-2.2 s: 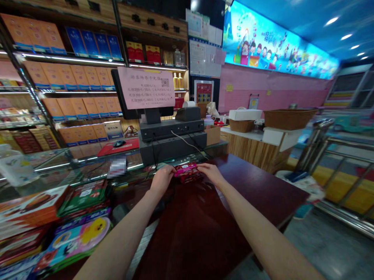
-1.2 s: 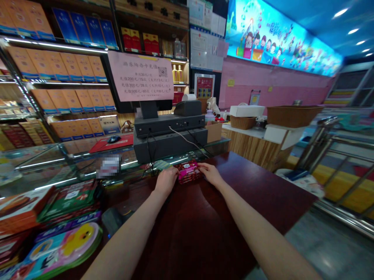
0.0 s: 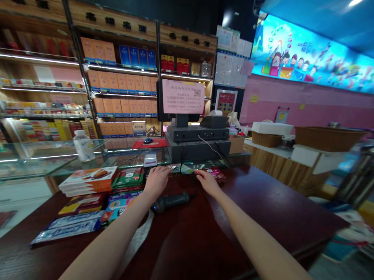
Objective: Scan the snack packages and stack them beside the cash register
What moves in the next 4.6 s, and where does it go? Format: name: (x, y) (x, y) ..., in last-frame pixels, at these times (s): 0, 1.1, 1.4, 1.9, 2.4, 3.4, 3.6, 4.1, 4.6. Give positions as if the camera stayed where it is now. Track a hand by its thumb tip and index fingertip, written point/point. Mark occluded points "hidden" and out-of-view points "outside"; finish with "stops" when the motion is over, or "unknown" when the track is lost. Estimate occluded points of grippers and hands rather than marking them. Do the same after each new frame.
green and red snack package: (129, 177) (129, 177) (130, 177) (131, 181) (133, 182) (156, 169) (157, 171) (158, 173) (157, 178)
left hand: (166, 176)/(172, 174) (125, 188)/(131, 177) (119, 190)/(131, 181) (123, 193)/(124, 181) (125, 193)/(122, 182) (143, 185)/(145, 175) (142, 186)/(146, 175) (141, 183)/(146, 177) (140, 183)/(143, 179)
right hand: (197, 176)/(193, 171) (151, 179)/(147, 174) (146, 179)/(144, 174) (143, 183)/(140, 179) (147, 184)/(143, 178) (169, 180)/(166, 169) (172, 182)/(167, 171) (175, 179)/(167, 173) (173, 178)/(167, 178)

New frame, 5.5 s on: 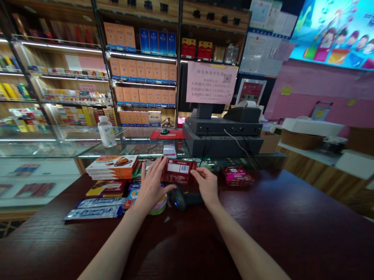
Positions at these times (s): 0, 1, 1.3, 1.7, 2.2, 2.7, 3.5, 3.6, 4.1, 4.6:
green and red snack package: (178, 172) (171, 174) (164, 172) (155, 172) (151, 172) (151, 172) (149, 171) (149, 172) (152, 171) (157, 171)
black handheld barcode scanner: (185, 200) (185, 200) (185, 200) (185, 200) (185, 198) (181, 184) (180, 184) (181, 185) (183, 203) (186, 201)
left hand: (172, 182)/(165, 158) (163, 183)/(163, 161) (157, 182)/(155, 161) (150, 180)/(146, 160) (146, 180)/(144, 160) (145, 180)/(144, 160) (143, 180)/(142, 161) (143, 180)/(143, 161) (146, 180)/(144, 160) (150, 179)/(148, 160)
right hand: (192, 171)/(192, 172) (186, 174)/(185, 168) (186, 180)/(184, 171) (192, 202)/(188, 185) (193, 206)/(186, 187) (190, 195)/(184, 171) (189, 194)/(183, 169) (189, 196)/(183, 168) (192, 211)/(184, 188) (190, 190)/(186, 176)

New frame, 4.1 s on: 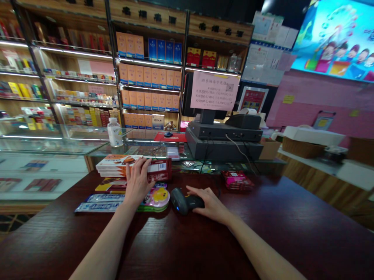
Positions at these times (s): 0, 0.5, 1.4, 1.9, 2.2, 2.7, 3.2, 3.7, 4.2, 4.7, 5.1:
green and red snack package: (157, 170) (162, 171) (172, 173) (185, 175) (194, 171) (212, 176) (227, 175) (240, 173) (239, 174) (239, 176) (238, 176)
left hand: (151, 178)/(150, 160) (155, 178)/(154, 159) (165, 180)/(161, 159) (168, 173)/(167, 166) (176, 173)/(178, 172) (194, 175)/(197, 176) (213, 175)/(216, 178) (229, 172)/(231, 176) (228, 172)/(229, 175) (228, 174)/(229, 177) (225, 174)/(228, 177)
right hand: (194, 210)/(186, 187) (192, 189)/(189, 176) (184, 175)/(185, 175) (198, 174)/(199, 175) (209, 175)/(209, 177) (230, 178)/(223, 175) (241, 189)/(238, 174) (253, 185)/(248, 172) (250, 183)/(245, 172) (250, 184)/(245, 172) (253, 184)/(248, 171)

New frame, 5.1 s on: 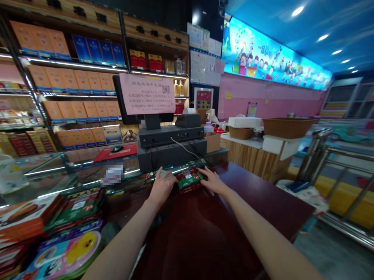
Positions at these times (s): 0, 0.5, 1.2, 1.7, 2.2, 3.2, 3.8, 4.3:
green and red snack package: (77, 207) (77, 207) (77, 207) (77, 207) (81, 206) (96, 211) (96, 211) (104, 200)
left hand: (174, 182)/(178, 184) (158, 188)/(165, 184) (97, 211)/(108, 205) (65, 225)/(77, 214) (58, 230)/(67, 210) (70, 228)/(66, 216) (68, 228)/(76, 219) (73, 222)/(79, 205)
right hand: (202, 182)/(198, 169) (190, 189)/(184, 174) (149, 206)/(143, 189) (115, 217)/(110, 200) (85, 223)/(86, 205) (101, 223)/(108, 205) (97, 217)/(105, 207) (112, 214)/(113, 197)

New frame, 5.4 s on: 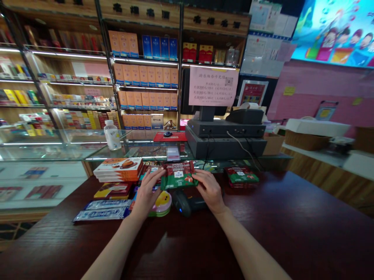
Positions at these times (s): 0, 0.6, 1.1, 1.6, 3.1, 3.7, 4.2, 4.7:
green and red snack package: (178, 175) (175, 175) (176, 180) (172, 179) (168, 177) (155, 172) (152, 173) (150, 173)
black handheld barcode scanner: (188, 203) (188, 203) (188, 203) (188, 203) (188, 203) (188, 203) (188, 204) (184, 189)
left hand: (159, 185)/(165, 171) (162, 178)/(157, 178) (165, 176)/(156, 166) (160, 175)/(157, 166) (160, 186)/(162, 165) (149, 182)/(148, 162) (145, 182)/(145, 163) (144, 182)/(144, 163)
right hand: (196, 181)/(190, 176) (190, 179)/(191, 178) (191, 176)/(193, 167) (181, 192)/(182, 168) (182, 188)/(180, 169) (197, 189)/(189, 177) (197, 216)/(186, 189) (193, 198)/(185, 176)

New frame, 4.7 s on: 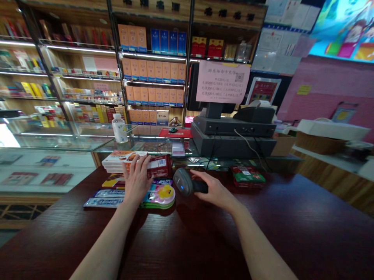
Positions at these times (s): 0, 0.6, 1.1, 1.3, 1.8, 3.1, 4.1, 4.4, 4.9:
green and red snack package: (155, 166) (157, 167) (157, 166) (157, 166) (158, 167) (179, 173) (183, 169) (191, 164) (203, 171)
black handheld barcode scanner: (189, 184) (188, 184) (188, 187) (190, 192) (190, 195) stops
left hand: (149, 175)/(150, 156) (148, 176)/(152, 157) (150, 175)/(151, 156) (151, 174)/(151, 156) (151, 175)/(152, 156) (168, 181)/(172, 160) (169, 168)/(166, 168) (173, 166)/(173, 165) (186, 173)/(189, 174)
right hand: (197, 193)/(190, 171) (195, 194)/(191, 168) (195, 199)/(189, 171) (199, 204)/(190, 175) (199, 207)/(189, 177) (190, 175)/(192, 175) (198, 171)/(199, 172) (206, 169)/(204, 171) (219, 178)/(216, 170)

